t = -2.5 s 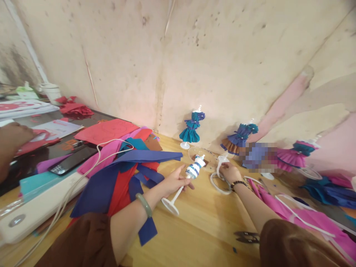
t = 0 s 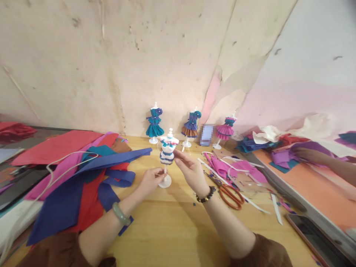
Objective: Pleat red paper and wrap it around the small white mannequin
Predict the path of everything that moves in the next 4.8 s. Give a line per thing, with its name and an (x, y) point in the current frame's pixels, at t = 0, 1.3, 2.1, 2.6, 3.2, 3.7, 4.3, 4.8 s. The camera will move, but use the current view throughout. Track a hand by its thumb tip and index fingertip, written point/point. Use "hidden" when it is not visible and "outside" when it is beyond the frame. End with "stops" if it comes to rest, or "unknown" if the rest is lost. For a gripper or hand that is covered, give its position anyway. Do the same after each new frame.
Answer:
small white mannequin with blue trim: (167, 157) (167, 157) (180, 151) stops
dark blue paper piece: (97, 166) (94, 171) (130, 163) (132, 170) (126, 166) (125, 178) stops
teal paper piece: (97, 153) (97, 153) (97, 153) (97, 153) (97, 153) (100, 160) (110, 157) (110, 161)
left hand: (168, 175)/(168, 177) (129, 162)/(127, 154) (125, 155)/(130, 154) (126, 157)/(132, 156) (123, 151)/(129, 149) (129, 166)/(129, 164) (114, 164)/(111, 163) (117, 152)/(114, 148)
right hand: (175, 159)/(172, 152) (188, 157)/(180, 157) (173, 172)/(173, 176) (178, 174)/(176, 173) (168, 191)/(163, 191) (166, 192)/(158, 195) (159, 192)/(153, 198) (158, 193)/(153, 200)

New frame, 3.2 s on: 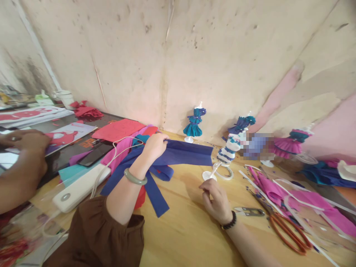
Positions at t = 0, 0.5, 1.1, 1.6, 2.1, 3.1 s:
long red paper sheet: (140, 197) (140, 197) (140, 197) (140, 184) (139, 167) (137, 71)
dark blue paper piece: (167, 156) (163, 166) stops
teal paper piece: (140, 140) (143, 145) (149, 144) (148, 148) (149, 139) (152, 115)
left hand: (166, 142)/(171, 141) (168, 156)/(168, 154) (154, 152)/(151, 149) (157, 141)/(154, 137) unknown
right hand: (206, 191)/(201, 190) (202, 192)/(194, 192) (194, 189)/(186, 193) (192, 190)/(186, 194) (193, 190)/(187, 194) (194, 188)/(189, 188)

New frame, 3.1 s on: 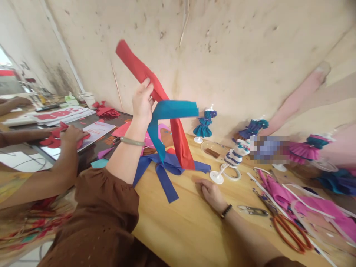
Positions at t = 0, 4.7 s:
long red paper sheet: (162, 100) (231, 215)
teal paper piece: (164, 117) (149, 153)
left hand: (151, 85)/(150, 79) (180, 175)/(175, 164)
right hand: (202, 185)/(196, 184) (280, 236)/(275, 228)

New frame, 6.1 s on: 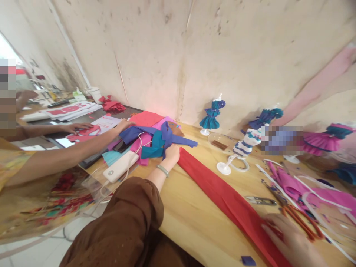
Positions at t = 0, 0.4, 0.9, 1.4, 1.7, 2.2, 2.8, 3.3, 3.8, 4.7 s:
long red paper sheet: (229, 200) (228, 191) (209, 180) (208, 171) (208, 171) (208, 171) (208, 171) (208, 172) (205, 178) (205, 179)
small folded blue scrap: (248, 261) (248, 261) (248, 261) (248, 261) (248, 261) (282, 196) (253, 172) stops
right hand: (265, 225)/(262, 221) (271, 226)/(268, 220) (220, 178)/(218, 174) (229, 186)/(227, 179) (235, 238)/(231, 224) (278, 200)/(272, 197) (273, 169)/(270, 162) (235, 196)/(228, 189) (225, 182)/(221, 178) (227, 185)/(223, 185)

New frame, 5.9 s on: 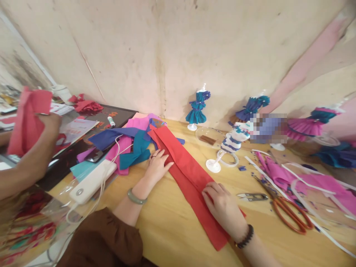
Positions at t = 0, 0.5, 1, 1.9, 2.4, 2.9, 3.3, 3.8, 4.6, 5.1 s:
small white mannequin with blue trim: (231, 143) (231, 143) (231, 142) (207, 116) (182, 108) (180, 107) stops
long red paper sheet: (192, 182) (195, 182) (196, 179) (176, 163) (176, 163) (176, 163) (176, 163) (198, 185) (203, 190) (214, 200)
left hand: (171, 162)/(168, 156) (173, 166)/(166, 156) (172, 165)/(166, 156) (171, 164)/(165, 161) (167, 165)/(164, 164) (166, 165)/(164, 163) (165, 163)/(163, 160) (181, 173)/(180, 163) (189, 192)/(198, 179) (171, 175)/(177, 176)
right hand: (205, 192)/(204, 196) (222, 179)/(220, 181) (218, 158)/(218, 159) (193, 131)/(196, 127) (174, 120)/(176, 117) (174, 124)/(176, 121) (181, 136)/(182, 133) (211, 232)/(209, 218) (244, 243)/(236, 231) (282, 264)/(272, 250)

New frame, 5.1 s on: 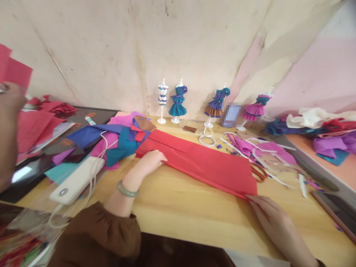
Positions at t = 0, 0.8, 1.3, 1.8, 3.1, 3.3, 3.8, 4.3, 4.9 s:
long red paper sheet: (200, 162) (202, 164) (199, 160) (204, 159) (208, 163) (207, 165) (205, 167) (206, 167) (202, 166)
left hand: (162, 162)/(168, 163) (153, 148)/(158, 147) (172, 168)/(175, 171) (156, 161)/(159, 162) (148, 149)/(144, 151) (150, 149)/(146, 149) (150, 146)/(144, 152) (148, 151)/(141, 153) (148, 151)/(143, 154)
right hand: (253, 204)/(246, 198) (251, 207)/(246, 202) (252, 208)/(246, 203) (255, 202)/(250, 201) (265, 197)/(263, 196) (262, 191)/(261, 191) (258, 187)/(257, 189) (258, 188)/(255, 186) (246, 180)/(237, 178)

